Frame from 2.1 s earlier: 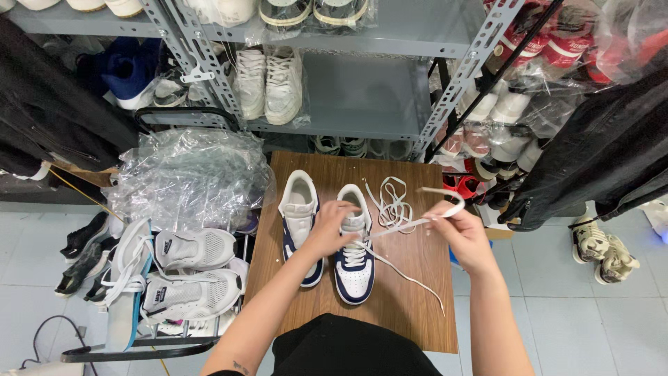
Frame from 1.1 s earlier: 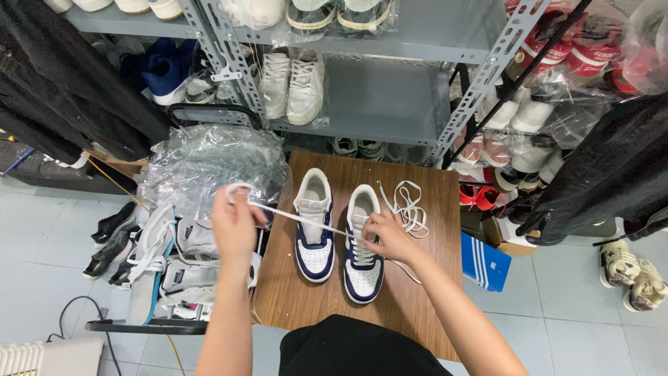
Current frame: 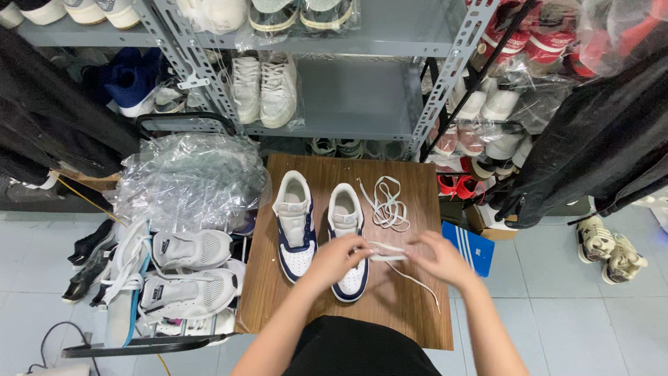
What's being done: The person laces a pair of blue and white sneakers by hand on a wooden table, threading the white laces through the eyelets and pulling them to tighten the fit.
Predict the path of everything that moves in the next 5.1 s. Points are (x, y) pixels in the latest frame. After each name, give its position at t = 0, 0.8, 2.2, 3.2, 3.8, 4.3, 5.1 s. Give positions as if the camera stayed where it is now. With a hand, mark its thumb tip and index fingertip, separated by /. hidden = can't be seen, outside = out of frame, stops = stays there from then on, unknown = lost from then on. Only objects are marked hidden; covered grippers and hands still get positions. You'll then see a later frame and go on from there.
white shoelace: (382, 255) (360, 247) (350, 246) (349, 248) (348, 246) (347, 246) (335, 237)
left hand: (370, 253)/(368, 253) (346, 229)/(344, 216) (340, 241)/(346, 220) (341, 240)/(345, 220) (339, 227)/(341, 218) (337, 233)/(331, 224) (262, 224)/(263, 225)
right hand: (407, 256)/(409, 249) (370, 243)/(368, 239) (356, 239)/(357, 236) (353, 242)/(356, 239) (351, 243)/(349, 238) (350, 240)/(352, 239) (362, 230)/(366, 224)

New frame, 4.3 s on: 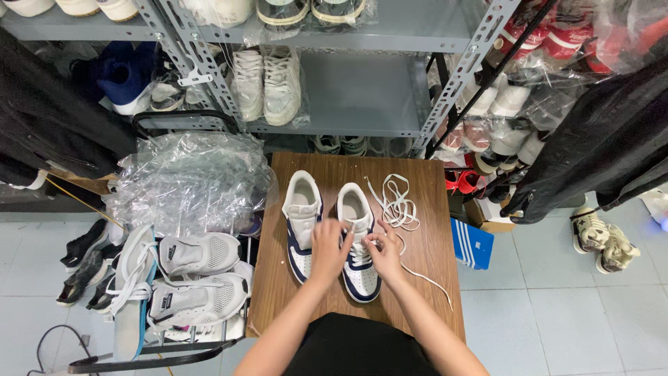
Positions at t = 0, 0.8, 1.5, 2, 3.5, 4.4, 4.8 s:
white shoelace: (363, 248) (350, 239) (332, 236) (351, 245) (331, 248) (341, 245) (342, 244)
left hand: (354, 236)/(347, 227) (275, 228)/(276, 229) (162, 198)/(150, 192) (349, 255)/(349, 240) (238, 246)/(249, 258) (347, 244)/(344, 243) (350, 240)/(346, 239)
right hand: (364, 241)/(366, 240) (376, 230)/(379, 224) (370, 232)/(372, 221) (367, 240)/(370, 228) (346, 218)/(353, 221) stops

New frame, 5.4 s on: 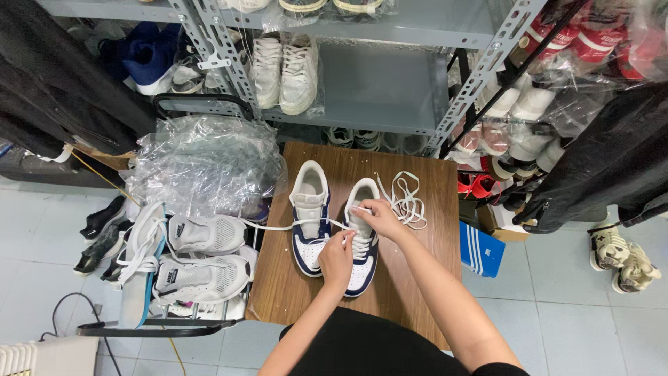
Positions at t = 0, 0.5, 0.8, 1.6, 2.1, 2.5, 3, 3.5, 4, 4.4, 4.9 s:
white shoelace: (350, 236) (352, 235) (353, 237) (356, 237) (358, 238) (359, 239) (363, 239) (366, 236) (362, 237) (366, 238) (366, 241)
left hand: (352, 234)/(351, 233) (358, 233)/(355, 234) (359, 235)/(358, 235) (358, 238)/(360, 238) (358, 237)/(360, 236) (359, 238)/(358, 238) (336, 232)/(330, 219) (315, 230)/(312, 230) (343, 220)/(341, 208) (367, 220)/(365, 214) (367, 220)/(366, 206)
right hand: (353, 210)/(359, 216) (352, 209)/(357, 214) (359, 206)/(366, 200) (368, 237)/(365, 246) (368, 239)/(366, 241) (369, 239)/(367, 241) (528, 250)/(522, 248) (547, 236)/(541, 241) (414, 235)/(415, 222) (375, 223)/(379, 206) (372, 248)/(383, 250)

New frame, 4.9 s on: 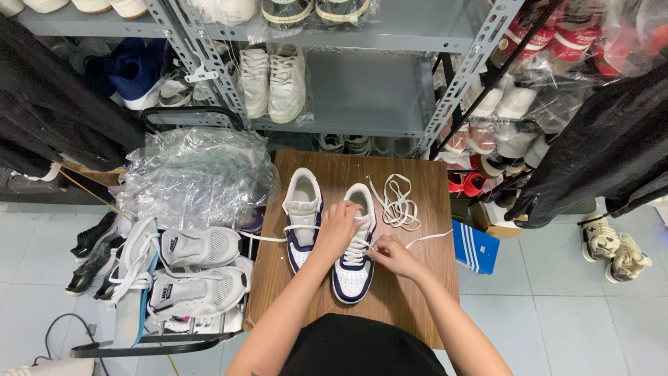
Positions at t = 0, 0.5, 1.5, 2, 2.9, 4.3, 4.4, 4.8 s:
white shoelace: (361, 245) (379, 235) (377, 248) (371, 253) (358, 253) (365, 248) (367, 248) (352, 230)
left hand: (361, 225)/(359, 210) (369, 239)/(380, 229) (365, 248)/(366, 253) (367, 253)/(367, 254) (337, 263)/(336, 264) (364, 242)/(365, 240) (364, 242)/(364, 240) (304, 197)/(312, 195)
right hand: (367, 251)/(378, 253) (406, 236)/(403, 229) (411, 250)/(416, 246) (385, 260)/(385, 254) (395, 246)/(396, 245) (370, 241)/(375, 244) (369, 241)/(378, 236) (374, 247)/(375, 226)

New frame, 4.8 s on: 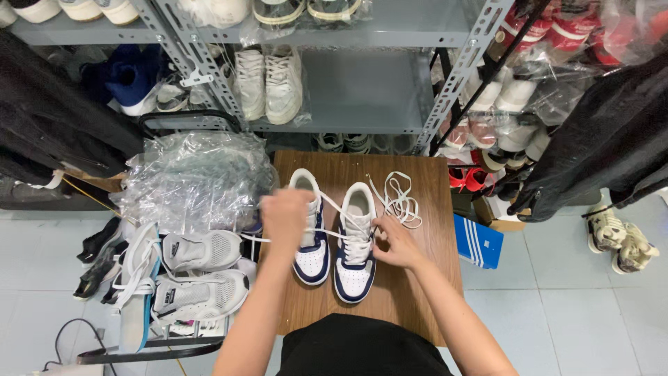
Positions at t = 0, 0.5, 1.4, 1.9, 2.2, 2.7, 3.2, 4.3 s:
white shoelace: (351, 231) (338, 228) (350, 239) (356, 243) (356, 245) (355, 243) (352, 241) (360, 240)
left hand: (301, 199)/(310, 197) (248, 190)/(244, 188) (356, 260)/(351, 240) (356, 250)/(358, 242) (358, 251)/(359, 244) (356, 249)/(355, 231) (338, 231)/(332, 226) (349, 268)/(342, 254)
right hand: (373, 247)/(373, 226) (363, 237)/(370, 224) (364, 245)/(369, 242) (367, 251)/(368, 238) (368, 249)/(370, 240) (367, 248)/(374, 248) (367, 240)/(373, 233) (452, 240)/(444, 238)

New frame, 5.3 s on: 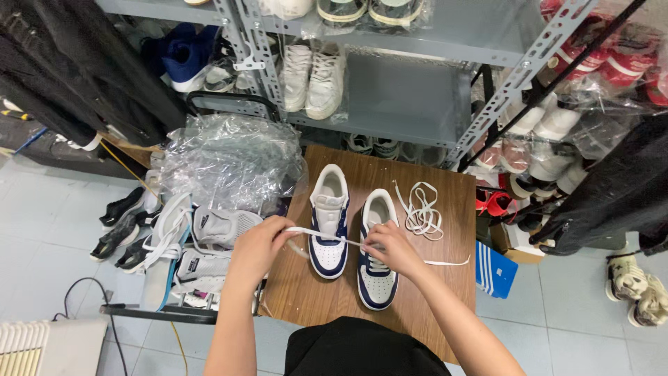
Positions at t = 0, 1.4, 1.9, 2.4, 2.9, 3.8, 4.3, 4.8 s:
white shoelace: (353, 243) (366, 253) (373, 253) (372, 254) (378, 248) (391, 242) (387, 248) (385, 248)
left hand: (294, 232)/(292, 228) (362, 244)/(362, 239) (362, 242)/(360, 237) (362, 243)/(361, 239) (364, 244)/(368, 234) (367, 235)/(370, 225) (375, 222)/(377, 221) (377, 222)/(377, 219)
right hand: (365, 251)/(367, 245) (339, 326)/(336, 309) (350, 304)/(350, 296) (374, 245)/(371, 238) (406, 229)/(406, 226) (514, 239)/(544, 228) (393, 247)/(401, 242) (392, 251)/(396, 248)

